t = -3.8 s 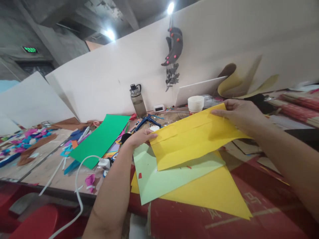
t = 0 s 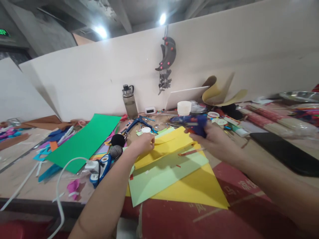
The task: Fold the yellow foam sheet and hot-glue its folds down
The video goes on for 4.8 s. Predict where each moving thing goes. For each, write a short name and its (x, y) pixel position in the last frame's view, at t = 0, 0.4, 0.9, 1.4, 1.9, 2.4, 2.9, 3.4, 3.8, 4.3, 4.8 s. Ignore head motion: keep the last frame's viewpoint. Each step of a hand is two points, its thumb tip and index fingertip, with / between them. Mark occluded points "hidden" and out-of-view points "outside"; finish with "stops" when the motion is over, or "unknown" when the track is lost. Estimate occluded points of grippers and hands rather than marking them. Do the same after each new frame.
blue hot glue gun: (193, 122) (175, 139) (174, 134) (170, 142) (169, 148) (166, 149) (169, 144) (164, 153) (162, 158) (162, 160) (172, 142)
left hand: (151, 145)/(153, 145) (150, 142)/(151, 144) (152, 142)/(153, 144) (151, 142)/(152, 144) (151, 143)/(152, 144) (151, 143)/(151, 146) (151, 143)/(152, 146) (152, 141)/(151, 145) (147, 146)/(153, 144) (145, 148)/(153, 145) (152, 144)/(160, 139)
right hand: (190, 131)/(187, 127) (178, 146)/(175, 144) (179, 139)/(180, 141) (173, 146)/(172, 147) (174, 152)/(171, 150) (175, 152)/(171, 152) (176, 148)/(174, 148) (170, 155)/(168, 154) (168, 160)/(166, 159) (168, 163)/(165, 160) (178, 147)/(176, 145)

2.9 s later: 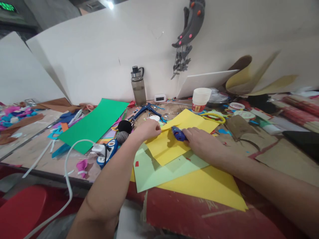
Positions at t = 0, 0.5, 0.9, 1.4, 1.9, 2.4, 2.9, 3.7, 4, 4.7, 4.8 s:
yellow foam sheet with folded edge: (178, 137) (179, 134) (177, 134) (177, 134) (176, 136) (172, 147) (170, 147) (172, 150) (167, 150) (164, 153) (165, 154)
blue hot glue gun: (179, 134) (173, 143) (170, 148) (170, 150) (182, 133) (178, 138) (183, 130) (184, 136) stops
left hand: (159, 132)/(159, 135) (159, 130)/(158, 134) (154, 134)/(160, 133) (151, 136)/(160, 134) (160, 132)/(168, 128) (157, 134)/(161, 134) (162, 134)/(167, 127) (170, 136)/(167, 134) (163, 134)/(163, 135) (162, 137)/(162, 138) (162, 136)/(162, 138)
right hand: (186, 139)/(184, 138) (179, 146)/(176, 145) (176, 150)/(174, 149) (176, 153)/(172, 150) (188, 138)/(186, 136) (187, 142)/(182, 139) (192, 136)/(187, 133) (192, 141)/(186, 136) (193, 141)/(189, 135) stops

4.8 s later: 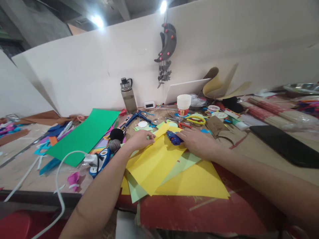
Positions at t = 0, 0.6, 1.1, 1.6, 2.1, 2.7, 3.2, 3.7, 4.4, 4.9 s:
yellow foam sheet with folded edge: (157, 158) (155, 159) (158, 160) (160, 159) (160, 163) (163, 159) (162, 160) (161, 159) (161, 161) (161, 166)
blue hot glue gun: (174, 138) (174, 140) (182, 146) (184, 147) (179, 152) (198, 135) (194, 138) (181, 145) (175, 150) (166, 154)
left hand: (153, 142)/(153, 143) (153, 143)/(153, 145) (156, 149)/(157, 150) (157, 149)/(156, 152) (157, 150)/(157, 152) (157, 150)/(156, 152) (157, 150)/(157, 152) (158, 149)/(157, 152) (152, 148)/(158, 152) (153, 151)/(158, 151)
right hand: (182, 142)/(177, 138) (183, 142)/(177, 139) (191, 148)/(187, 147) (192, 151)/(189, 150) (190, 155)/(186, 153) (198, 140)/(200, 145) (195, 142)/(197, 146) (184, 149)/(187, 153) (178, 155)/(180, 159) (171, 160)/(172, 162)

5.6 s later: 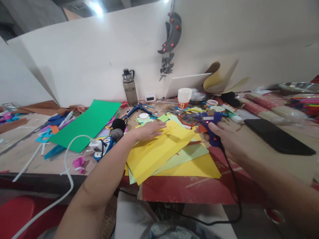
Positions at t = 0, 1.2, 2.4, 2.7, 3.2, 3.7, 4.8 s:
yellow foam sheet with folded edge: (159, 145) (158, 146) (160, 145) (160, 144) (160, 143) (162, 146) (163, 152)
blue hot glue gun: (209, 124) (206, 116) (210, 115) (211, 116) (208, 117) (214, 113) (209, 114)
left hand: (162, 134)/(167, 128) (165, 133)/(175, 130) (172, 133)/(181, 131) (169, 130)/(177, 124) (168, 132)/(176, 129) (173, 128)/(172, 125) (172, 125)/(171, 122)
right hand: (204, 124)/(202, 129) (205, 115)/(201, 122) (209, 113)/(206, 119) (210, 114)/(206, 120) (207, 115)/(204, 121) (213, 112)/(207, 119) (212, 118)/(205, 126)

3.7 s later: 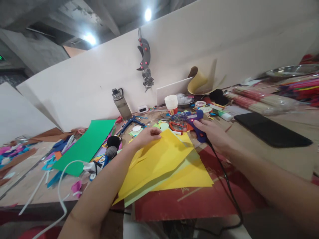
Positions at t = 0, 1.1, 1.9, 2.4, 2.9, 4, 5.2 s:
yellow foam sheet with folded edge: (155, 159) (153, 166) (152, 165) (151, 165) (149, 164) (154, 160) (162, 150)
blue hot glue gun: (194, 121) (189, 123) (188, 124) (191, 122) (194, 120) hidden (177, 118)
left hand: (163, 139)/(162, 136) (159, 137)/(159, 134) (164, 130)/(161, 134) (166, 129)/(162, 133) (166, 130)/(162, 133) (153, 154)/(154, 153) (162, 161)/(163, 142)
right hand: (191, 121)/(191, 126) (190, 127)/(189, 134) (189, 127)/(194, 139) (192, 125)/(192, 134) (193, 123)/(193, 130) unknown

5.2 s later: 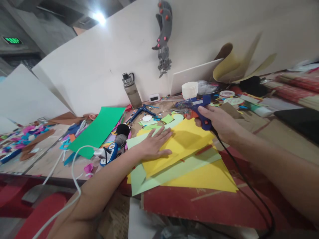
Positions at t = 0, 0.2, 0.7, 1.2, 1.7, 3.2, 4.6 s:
yellow foam sheet with folded edge: (173, 143) (176, 143) (176, 148) (173, 157) (177, 156) (174, 143) (181, 141)
blue hot glue gun: (198, 108) (204, 103) (195, 111) (186, 120) (192, 114) (189, 119) (175, 134)
left hand: (173, 154)/(175, 134) (173, 139)/(178, 130) (165, 144)/(169, 143) (163, 143)/(159, 142) (165, 148)/(159, 139) (156, 139)/(157, 131) (158, 138)/(159, 137)
right hand: (195, 107)/(195, 115) (200, 103)/(200, 109) (191, 112)/(191, 120) (185, 120)/(185, 128) (190, 114)/(187, 122) (189, 119)/(186, 128) (176, 140)/(181, 142)

